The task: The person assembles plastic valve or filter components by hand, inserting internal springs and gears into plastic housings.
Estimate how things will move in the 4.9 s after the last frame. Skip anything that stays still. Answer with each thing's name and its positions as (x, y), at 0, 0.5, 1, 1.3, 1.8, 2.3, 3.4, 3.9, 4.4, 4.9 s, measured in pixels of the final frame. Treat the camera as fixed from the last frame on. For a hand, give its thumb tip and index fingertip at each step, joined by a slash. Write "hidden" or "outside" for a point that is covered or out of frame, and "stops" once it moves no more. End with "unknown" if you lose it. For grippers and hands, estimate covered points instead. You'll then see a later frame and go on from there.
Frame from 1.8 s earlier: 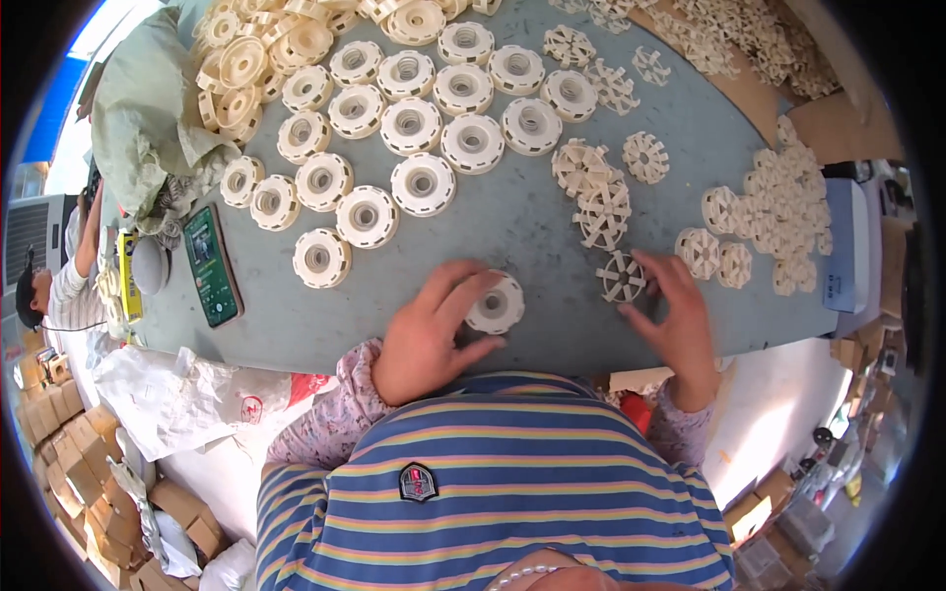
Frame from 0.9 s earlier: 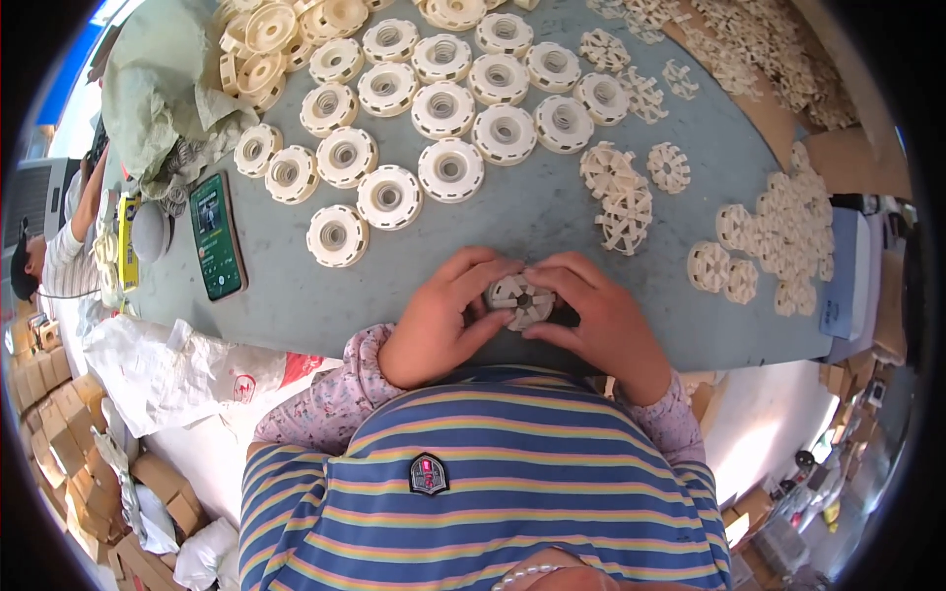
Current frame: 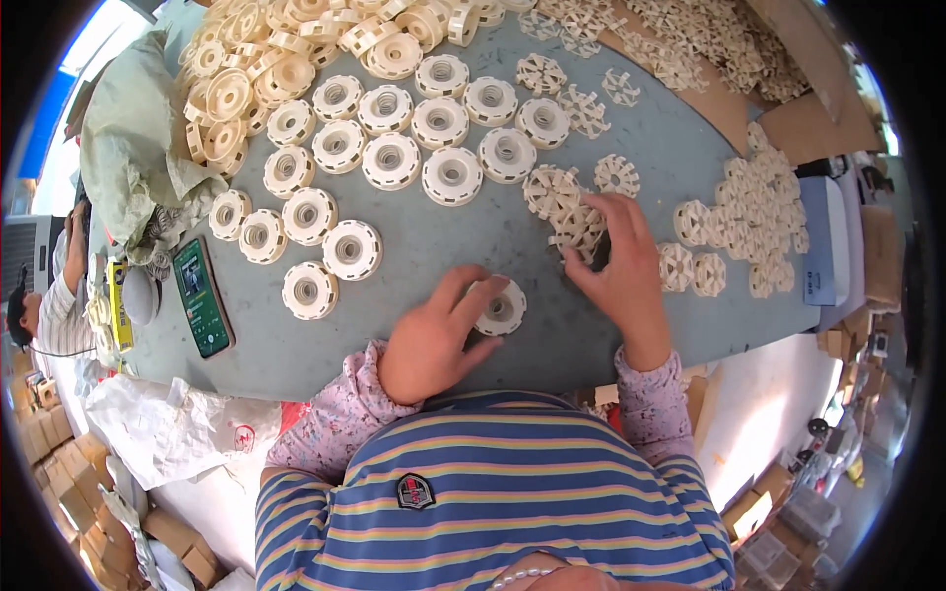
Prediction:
round white plastic housing: (498, 306) (501, 302) (501, 313) (501, 312) (501, 315) (501, 315) (575, 274) (621, 219) stops
round white plastic housing: (352, 250) (352, 250) (352, 250) (352, 250) (352, 250) (352, 250) (352, 250) (422, 296) (444, 318) (433, 316)
spoked white plastic gear: (578, 233) (622, 229) (577, 274) (611, 220) (554, 245) (559, 270) (575, 274) (621, 219) stops
spoked white plastic gear: hidden (614, 225) (570, 274) (593, 225) (545, 284) (441, 242) (430, 232) (480, 272) (497, 286) (435, 316)
left hand: (489, 344)/(497, 280) (494, 339)/(505, 275) (487, 345)/(506, 283) (486, 340)/(508, 280) (519, 288)/(533, 252) (418, 267)/(449, 229) (447, 324)/(439, 263) (426, 325)/(416, 267) (458, 358)/(443, 288) (442, 344)/(432, 283)
right hand: (573, 250)/(589, 198) (602, 228)/(621, 192) (574, 283)/(573, 232) (592, 230)/(607, 177) (550, 259)/(538, 206) (550, 305)/(557, 242) (567, 317)/(573, 251) (502, 308)/(493, 273) (516, 317)/(502, 265) (474, 345)/(438, 299)

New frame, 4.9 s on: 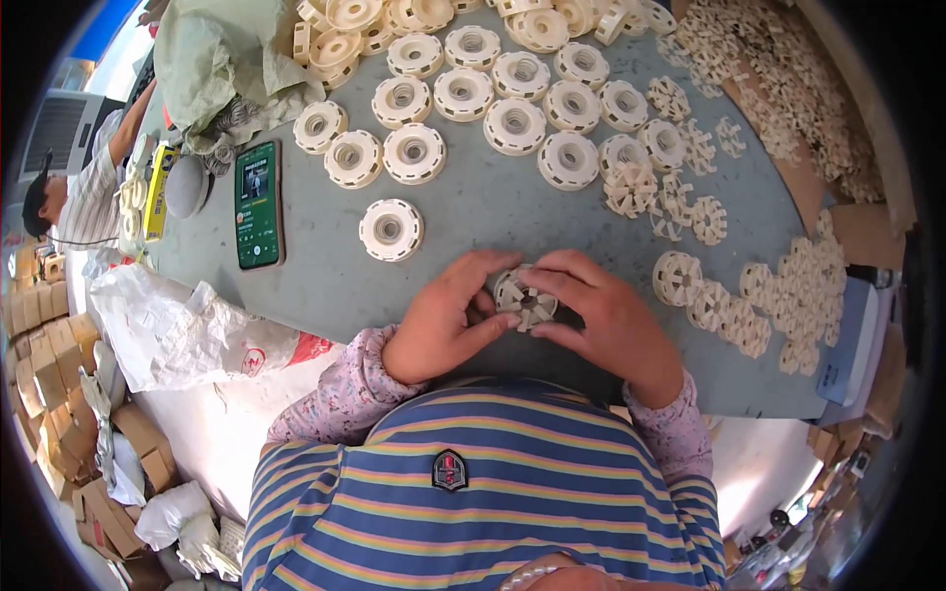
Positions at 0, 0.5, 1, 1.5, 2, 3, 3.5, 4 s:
round white plastic housing: (523, 295) (647, 315) (680, 332) stops
round white plastic housing: (390, 229) (393, 225) (482, 271) (542, 300) (530, 308) (531, 308) (556, 313) (565, 316)
spoked white plastic gear: (526, 297) (647, 315) (680, 332) stops
spoked white plastic gear: (670, 216) (670, 216) (651, 256) (642, 300) (598, 341) (533, 310) (559, 314) (611, 335)
spoked white plastic gear: (674, 195) (674, 195) (648, 247) (595, 271) stops
left hand: (508, 325)/(519, 261) (442, 286)/(423, 236) (477, 306)/(474, 240) (523, 338)/(547, 274) (514, 349)/(528, 276) (505, 324)/(518, 276) (529, 346)/(527, 276) (540, 345)/(560, 293)
right hand: (541, 335)/(524, 280) (637, 345)/(646, 292) (655, 260)/(656, 233) (634, 300)/(641, 270) (582, 375)/(592, 328) (507, 344)/(535, 285) (531, 341)/(566, 286) (589, 364)/(613, 317)

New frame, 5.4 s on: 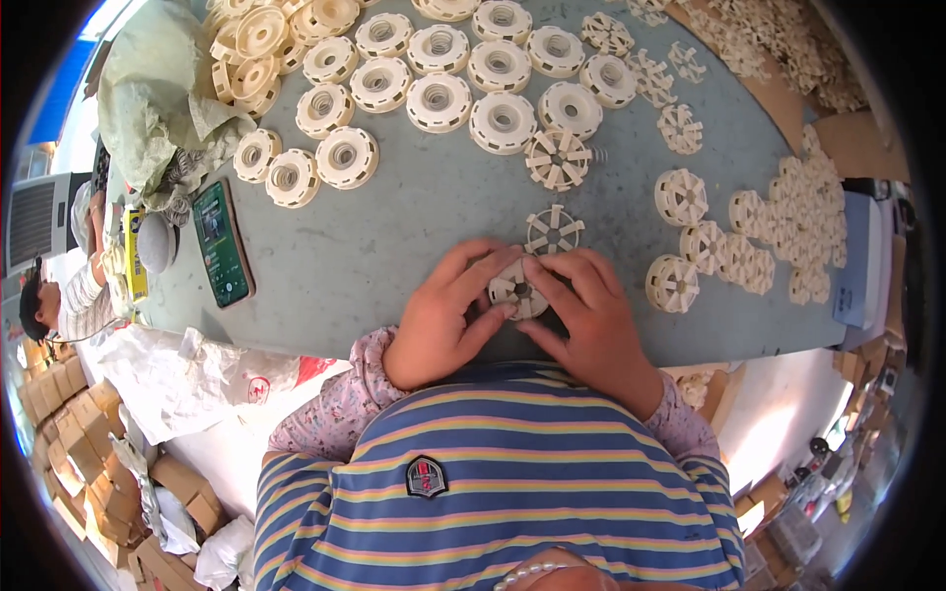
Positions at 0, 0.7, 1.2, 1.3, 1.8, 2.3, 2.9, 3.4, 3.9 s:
round white plastic housing: (519, 287) (666, 284) stops
round white plastic housing: (346, 157) (390, 177) (438, 217) (459, 242) (464, 247) (487, 271) (490, 271) (486, 270) (502, 276)
spoked white plastic gear: (519, 287) (666, 284) stops
spoked white plastic gear: (554, 232) (538, 261) (572, 276) (571, 275) (563, 284) (562, 274) (538, 272) (506, 275) (502, 276)
left hand: (498, 307)/(515, 252) (400, 212)/(389, 168) (446, 253)/(429, 197) (459, 271)/(448, 216) (461, 272)/(456, 236) (481, 297)/(484, 252) (492, 298)/(490, 260) (477, 301)/(476, 246) (475, 297)/(482, 234)
right hand: (528, 326)/(530, 262) (536, 303)/(543, 255) (577, 274)/(587, 245) (571, 285)/(581, 235) (573, 317)/(567, 249) (569, 311)/(571, 245) (551, 309)/(547, 242) (522, 314)/(518, 246) (519, 319)/(517, 253)

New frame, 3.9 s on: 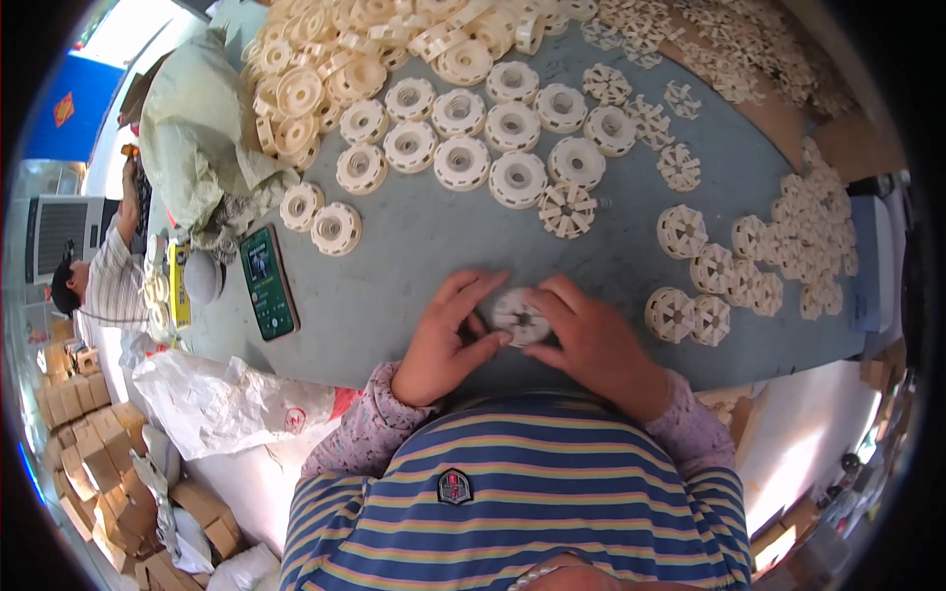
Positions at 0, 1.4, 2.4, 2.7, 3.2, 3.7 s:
round white plastic housing: (520, 316) (649, 261) stops
round white plastic housing: (517, 177) (503, 311) (511, 341) (513, 341) (510, 340) (625, 351)
spoked white plastic gear: (520, 316) (649, 261) stops
spoked white plastic gear: (566, 208) (577, 286) (564, 333) (563, 324) (513, 340) (625, 351)
spoked white plastic gear: hidden (559, 289) (555, 270) stops
left hand: (497, 336)/(501, 279) (517, 351)/(496, 276) (509, 363)/(514, 327) (510, 367)/(516, 329) (500, 360)/(505, 314) (471, 243)/(449, 193)
right hand: (537, 355)/(533, 295) (575, 321)/(600, 261) (571, 368)/(572, 307) (570, 356)/(574, 297) (526, 378)/(520, 322) (589, 331)/(595, 277)

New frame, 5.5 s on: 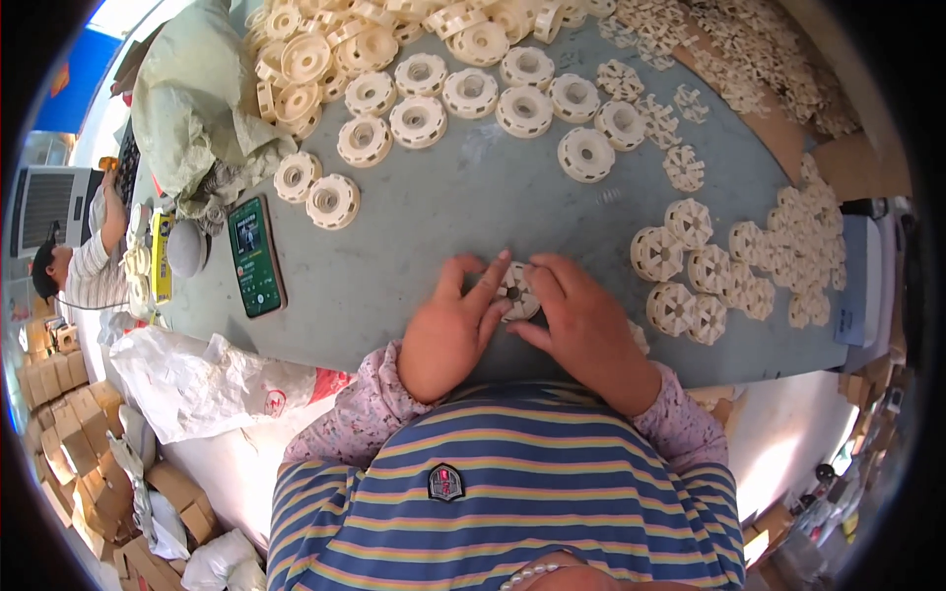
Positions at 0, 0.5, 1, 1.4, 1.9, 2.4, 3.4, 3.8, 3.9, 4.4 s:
round white plastic housing: (514, 291) (558, 330) stops
round white plastic housing: (585, 154) (580, 154) (567, 202) (566, 203) (562, 210) (545, 227) (537, 228) stops
spoked white plastic gear: (516, 291) (558, 330) stops
spoked white plastic gear: (683, 168) (683, 168) (683, 168) (683, 168) (687, 172) (592, 216) (571, 234) (586, 218) (577, 224) (539, 234)
small metal coil spring: (608, 197) (597, 201) (587, 206) (568, 203) (565, 208) (546, 226) (537, 224) (536, 226) (534, 224) hidden
left hand: (501, 310)/(505, 261) (564, 190)/(584, 148) (561, 244)/(561, 179) (563, 244)/(558, 169) (552, 253)/(553, 183) (534, 272)/(538, 203) (527, 276)/(538, 201) (523, 262)/(540, 221) (528, 262)/(539, 213) (520, 253)/(533, 200)
right hand: (522, 331)/(532, 280) (587, 240)/(596, 215) (581, 226)/(581, 201) (573, 222)/(572, 200) (668, 189)/(687, 153) (619, 204)/(618, 172) (585, 270)/(581, 203) (591, 258)/(594, 190) (586, 264)/(586, 196) (557, 282)/(551, 223)

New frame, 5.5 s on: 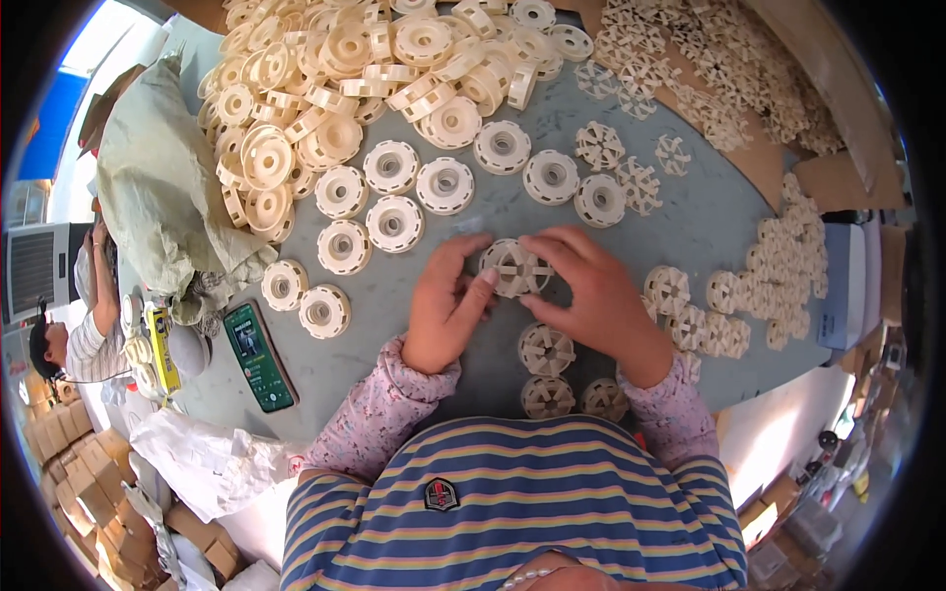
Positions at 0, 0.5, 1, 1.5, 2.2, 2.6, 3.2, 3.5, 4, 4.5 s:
round white plastic housing: (506, 267) (513, 272) (516, 273) (639, 269) stops
round white plastic housing: (550, 176) (550, 176) (550, 176) (550, 176) (506, 277) (503, 282) (499, 287) stops
spoked white plastic gear: (520, 267) (515, 272) (516, 273) (639, 269) stops
spoked white plastic gear: (637, 185) (637, 185) (637, 185) (637, 185) (589, 233) (619, 229) (558, 273) (554, 276) (506, 287) (496, 288)
left hand: (492, 281)/(485, 240) (499, 285)/(500, 239) (495, 284)/(501, 241) (546, 269)/(545, 215) (508, 309)/(503, 245) (510, 321)/(499, 246) (505, 312)/(505, 274) (499, 309)/(501, 275) (485, 304)/(483, 263) (484, 301)/(491, 255)
right hand: (532, 301)/(529, 245) (520, 300)/(522, 248) (518, 305)/(524, 253) (644, 273)/(651, 229) (573, 222)/(580, 196) (608, 263)/(616, 203) (568, 307)/(560, 248) (564, 309)/(561, 247) (520, 324)/(519, 262) (508, 324)/(508, 267)

